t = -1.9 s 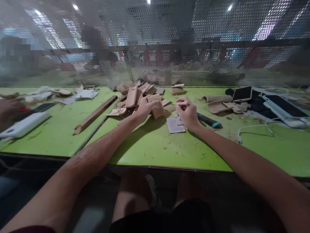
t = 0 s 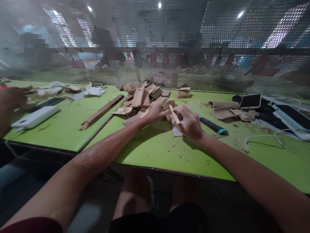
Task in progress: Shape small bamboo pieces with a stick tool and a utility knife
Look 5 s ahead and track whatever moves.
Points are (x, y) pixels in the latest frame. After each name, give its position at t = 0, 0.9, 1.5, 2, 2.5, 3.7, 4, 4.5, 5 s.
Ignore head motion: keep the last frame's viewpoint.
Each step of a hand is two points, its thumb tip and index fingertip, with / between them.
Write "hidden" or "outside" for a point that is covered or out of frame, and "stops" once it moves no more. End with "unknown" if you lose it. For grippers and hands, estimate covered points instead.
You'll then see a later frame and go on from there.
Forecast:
wooden stick tool: (174, 115) (183, 112) (185, 110) (188, 108) (190, 107) (186, 107) stops
left hand: (171, 109)/(173, 102) (171, 112)/(169, 114) (170, 111)/(173, 105) (167, 113)/(175, 103) (167, 113)/(175, 104) (166, 112)/(173, 107) (167, 112)/(171, 109) stops
right hand: (173, 116)/(171, 114) (179, 109)/(175, 110) (179, 106)/(177, 106) (185, 100)/(179, 106) (184, 102)/(181, 105) (179, 107)/(180, 106) (181, 106)/(183, 108) (182, 107)/(182, 110) (182, 107)/(180, 109)

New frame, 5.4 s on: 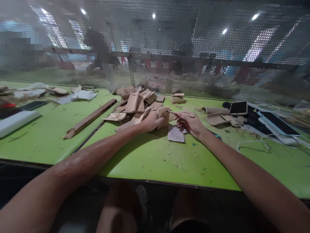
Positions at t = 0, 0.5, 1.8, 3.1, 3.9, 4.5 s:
right hand: (177, 114)/(176, 115) (175, 115)/(173, 116) (178, 111)/(179, 115) (180, 113)/(181, 114) (181, 112)/(183, 114) (180, 113)/(180, 114)

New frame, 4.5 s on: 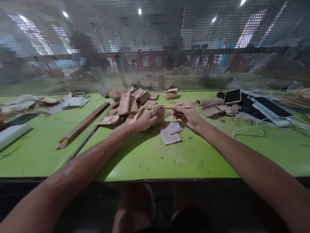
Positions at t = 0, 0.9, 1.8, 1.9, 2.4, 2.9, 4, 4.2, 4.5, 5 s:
wooden stick tool: (178, 107) (172, 112) (172, 115) (173, 113) (171, 116) (170, 115) (165, 118) stops
left hand: (157, 116)/(160, 114) (161, 119)/(160, 115) (155, 115)/(155, 105) (155, 115)/(154, 105) (155, 111)/(154, 106) (155, 112)/(153, 106) (156, 112)/(157, 108) stops
right hand: (172, 108)/(173, 109) (167, 113)/(170, 115) (166, 116)/(164, 114) (166, 116)/(164, 114) (165, 118)/(162, 116) (165, 119)/(161, 117) (163, 121)/(156, 118) stops

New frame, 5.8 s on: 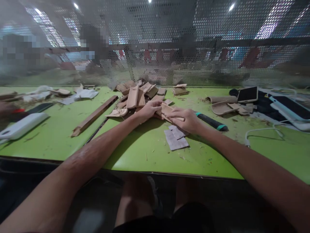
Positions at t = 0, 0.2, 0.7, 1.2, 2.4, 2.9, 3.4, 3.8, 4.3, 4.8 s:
wooden stick tool: (175, 117) (176, 115) (175, 114) (175, 114) (175, 117) (176, 113) (176, 115) (177, 115) (177, 114) (179, 113)

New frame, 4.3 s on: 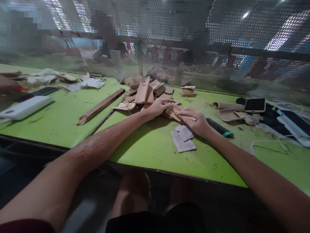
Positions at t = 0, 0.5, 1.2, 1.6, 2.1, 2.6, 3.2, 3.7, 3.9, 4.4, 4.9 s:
wooden stick tool: (186, 116) (188, 115) (189, 115) (189, 115) (190, 114) (190, 114) (190, 113) (190, 107) (191, 106) (191, 106) (196, 106)
left hand: (173, 105)/(177, 103) (172, 105)/(177, 104) (172, 105)/(177, 104) (173, 105)/(177, 104) (173, 105)/(176, 104) (173, 105)/(176, 105) (173, 105)/(176, 105) (173, 106)/(176, 106) (175, 111)/(178, 106) (172, 112)/(178, 107) (170, 106)/(169, 101)
right hand: (181, 116)/(176, 116) (182, 115)/(178, 116) (181, 115)/(179, 116) (181, 116)/(180, 116) (182, 114)/(181, 114) (182, 115)/(180, 115) (182, 114)/(181, 113) (184, 108)/(185, 107) (186, 107)/(186, 106) (187, 107)/(186, 106) (190, 103)/(191, 107)

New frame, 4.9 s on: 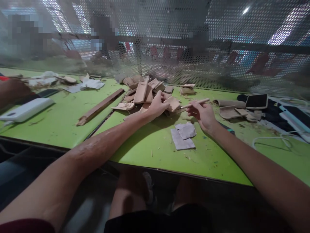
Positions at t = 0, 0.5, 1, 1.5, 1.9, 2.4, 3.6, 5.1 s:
curved bamboo piece: (173, 105) (182, 115) stops
wooden stick tool: (196, 104) (195, 105) (198, 103) (194, 105) (198, 103) (193, 108) (194, 114) (197, 112)
left hand: (169, 104)/(168, 99) (173, 118)/(178, 116) (176, 120)/(178, 115) (178, 119)/(179, 115) (178, 120)/(180, 111) (177, 120)/(179, 111) (178, 119)/(179, 115) (178, 118)/(178, 115)
right hand: (189, 101)/(190, 105) (190, 101)/(192, 107) (191, 99)/(192, 105) (189, 102)/(189, 106) (189, 102)/(192, 105) (183, 110)/(189, 111) (181, 115)/(185, 116) (184, 115)/(188, 115)

